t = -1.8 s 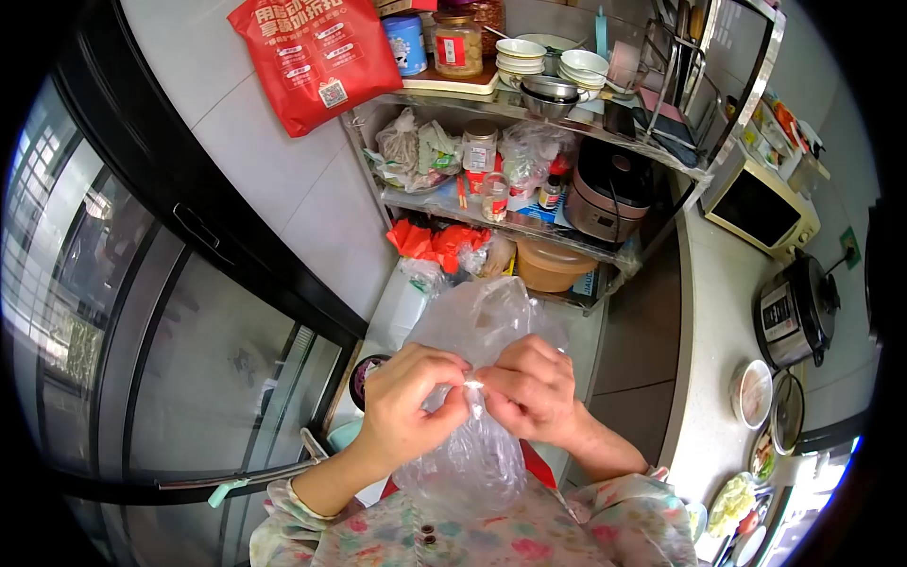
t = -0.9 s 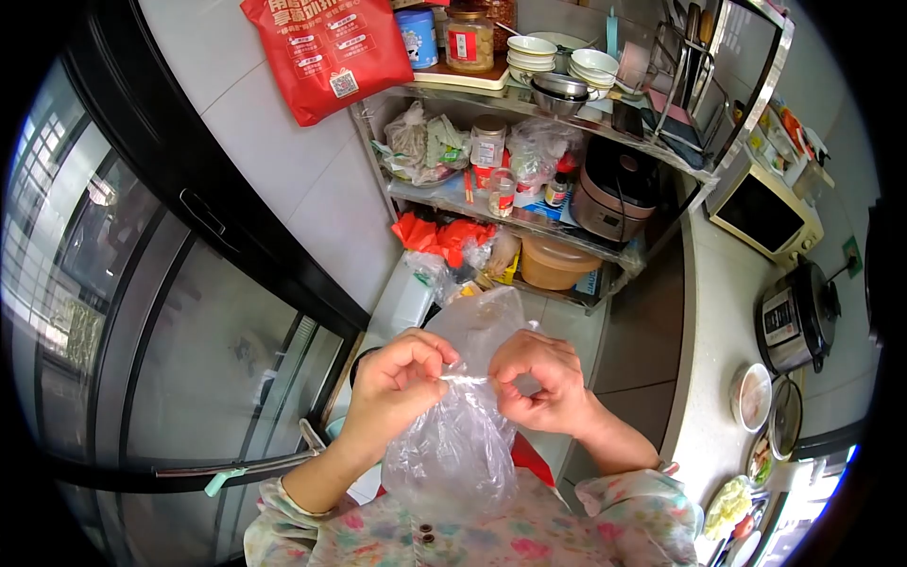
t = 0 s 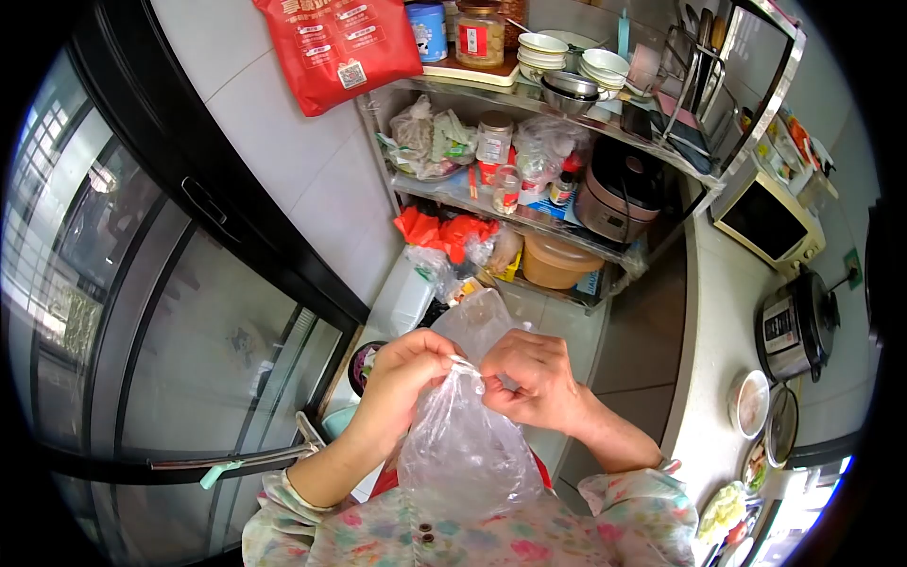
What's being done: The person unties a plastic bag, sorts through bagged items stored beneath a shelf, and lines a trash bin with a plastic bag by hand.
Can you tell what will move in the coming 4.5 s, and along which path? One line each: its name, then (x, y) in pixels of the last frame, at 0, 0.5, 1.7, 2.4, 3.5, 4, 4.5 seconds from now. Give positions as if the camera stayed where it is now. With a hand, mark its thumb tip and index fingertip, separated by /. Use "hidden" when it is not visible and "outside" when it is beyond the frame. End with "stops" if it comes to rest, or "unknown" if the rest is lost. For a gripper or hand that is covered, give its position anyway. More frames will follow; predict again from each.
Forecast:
clear plastic bag: (465, 425) (460, 423) (448, 435) (456, 415) (432, 415) (434, 413) (430, 424)
left hand: (448, 363)/(451, 353) (436, 357)/(442, 364) (464, 392)/(455, 382) (453, 386)/(440, 355) (405, 347)/(415, 347) (415, 352)/(420, 350) (411, 372)/(424, 357)
right hand: (493, 377)/(493, 374) (490, 370)/(488, 365) (466, 394)/(471, 382) (469, 367)/(466, 362) (458, 359)/(451, 348) (442, 358)/(439, 337) (440, 372)/(441, 365)

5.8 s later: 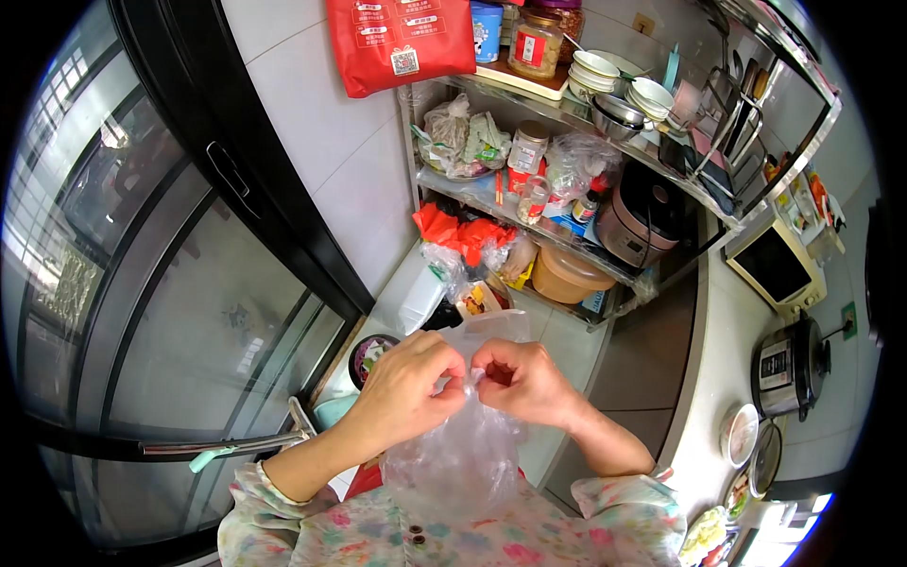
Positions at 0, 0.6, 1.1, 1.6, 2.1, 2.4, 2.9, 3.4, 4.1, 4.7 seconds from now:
clear plastic bag: (456, 432) (448, 435) (444, 438) (444, 426) (438, 418) (443, 424) (446, 433) (457, 411) (447, 421) (460, 420)
left hand: (455, 380)/(455, 370) (453, 384)/(455, 373) (452, 399)/(451, 387) (436, 387)/(438, 378) (438, 377)/(430, 366) (440, 389)/(437, 377) (438, 393)/(439, 389) (441, 383)/(436, 366) (447, 372)/(453, 363) (452, 370)/(453, 363)
right hand: (484, 380)/(478, 371) (485, 382)/(477, 368) (484, 377)/(478, 372) (484, 375)/(484, 340) (473, 373)/(480, 353) (476, 374)/(470, 363) (468, 380)/(468, 373) (483, 373)/(485, 366) (480, 370)/(484, 364) (499, 365)/(496, 359)

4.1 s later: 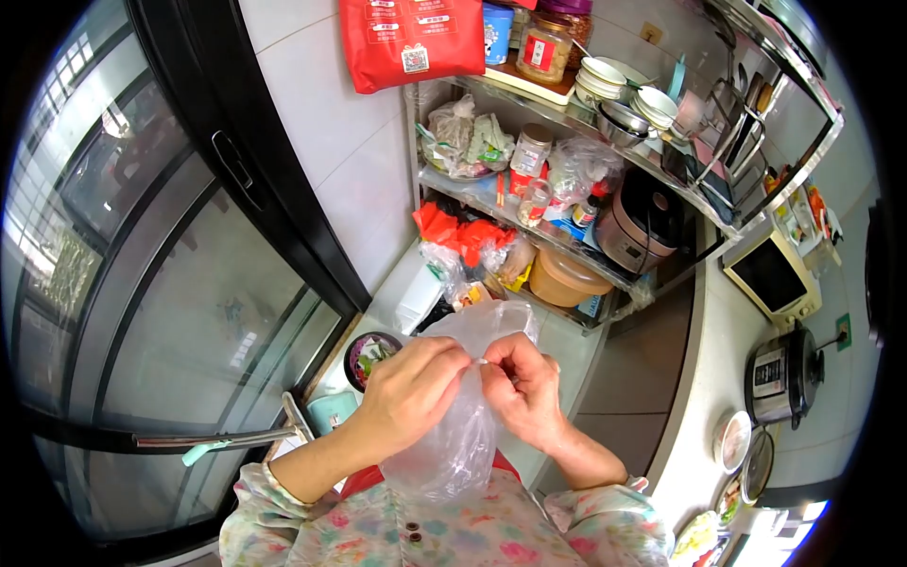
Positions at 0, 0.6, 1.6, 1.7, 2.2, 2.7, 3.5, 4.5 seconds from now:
clear plastic bag: (453, 418) (467, 418) (459, 400) (453, 392) (450, 385) (455, 397) (458, 406) (437, 350)
left hand: (455, 370)/(463, 361) (460, 367)/(463, 360) (458, 371)/(454, 355) (441, 363)/(441, 345) (410, 356)/(430, 313) (447, 379)/(448, 364) (458, 388)/(451, 344) (318, 306)/(338, 293)
right hand: (487, 368)/(491, 362) (506, 364)/(503, 357) (494, 349)/(495, 342) (504, 341)/(503, 338) (482, 371)/(478, 354) (483, 371)/(480, 360) (495, 343)/(483, 337) (626, 329)/(619, 312)

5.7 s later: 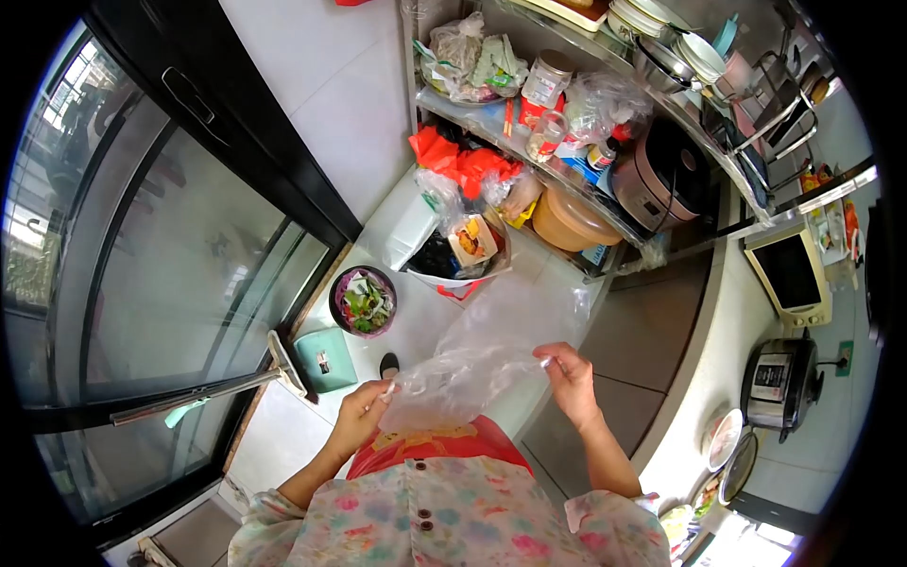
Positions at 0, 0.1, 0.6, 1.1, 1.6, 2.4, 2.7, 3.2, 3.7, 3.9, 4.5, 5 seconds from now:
clear plastic bag: (475, 361) (471, 366) (465, 352) (487, 349) (489, 338) (539, 317) (470, 394) (496, 362) (483, 384) (463, 409) (427, 341) (419, 321)
left hand: (389, 400)/(396, 390) (393, 395)/(398, 381) (442, 354)/(446, 333) (464, 353)/(424, 276) (449, 361)/(449, 331) (434, 385)/(463, 385) (421, 338)/(448, 330) (402, 314)/(407, 303) (497, 367)/(497, 334) (476, 366)/(496, 325) (437, 332)/(457, 330) (430, 323)/(426, 298)
right hand: (548, 361)/(539, 354) (551, 350)/(543, 341) (490, 362)/(504, 293) (514, 309)/(506, 296) (538, 310)/(526, 274) (497, 330)/(507, 308) (458, 395)/(457, 360) (501, 397)/(491, 343) (465, 399)/(483, 309) (468, 367)/(477, 320) (469, 390)/(482, 368) (499, 360)/(500, 345)

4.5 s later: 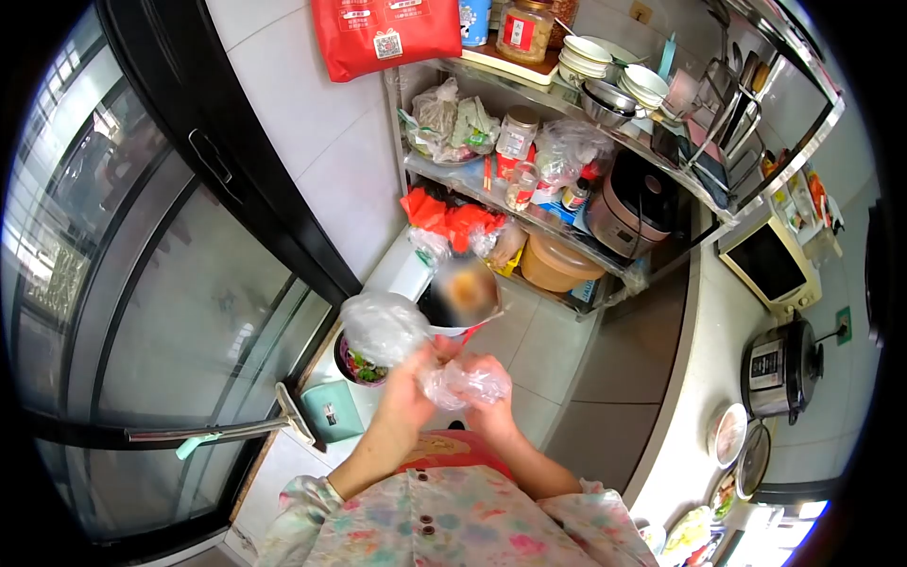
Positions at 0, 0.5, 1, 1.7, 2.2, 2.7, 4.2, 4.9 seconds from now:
clear plastic bag: (418, 352) (411, 337) (478, 410) (465, 344) (498, 249) (476, 214) (492, 230) (505, 233)
left hand: (425, 343)/(442, 342) (420, 336)/(415, 319) (493, 400)/(497, 373) (483, 340)/(487, 337) (489, 261)/(483, 250) (478, 220)/(476, 212) (463, 296)/(462, 297) (438, 273)/(428, 283)
right hand: (456, 391)/(465, 371) (481, 368)/(481, 356) (476, 388)/(460, 381) (495, 339)/(491, 329) (494, 273)/(502, 264) (485, 230)/(487, 220) (501, 240)/(498, 235) (486, 253)/(480, 239)

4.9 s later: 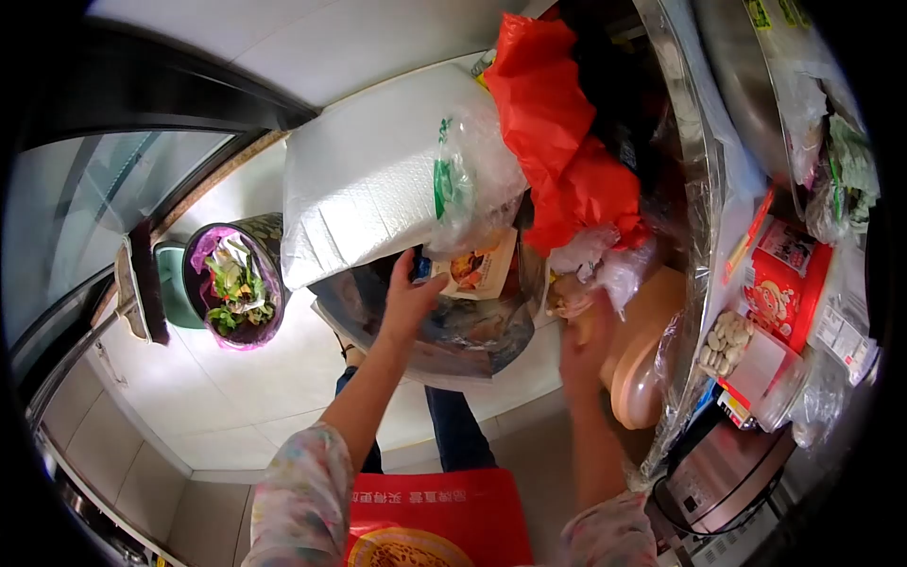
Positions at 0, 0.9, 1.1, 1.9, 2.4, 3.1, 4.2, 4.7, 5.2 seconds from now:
clear plastic bag with green print: (472, 177) (349, 291) (372, 337) (440, 396) (495, 373) (513, 294) (499, 262) (486, 252) (486, 252)
blue plastic bag: hidden hidden hidden hidden hidden (419, 275) (419, 275) (424, 301) (455, 330)
left hand: (447, 271)/(414, 250) (338, 342)/(342, 330) (307, 347)/(299, 323) (376, 372)/(379, 371) (479, 327)/(481, 325) (396, 266)/(384, 259) (385, 270)/(381, 280) (417, 286)/(404, 279) (438, 325)/(447, 300)
right hand: (572, 325)/(594, 294) (384, 404)/(379, 379) (478, 363)/(484, 342) (473, 366)/(467, 362) (463, 382)/(487, 331) (502, 301)/(547, 274) (494, 297)/(511, 276) (493, 309)/(501, 293) (463, 328)/(478, 304)

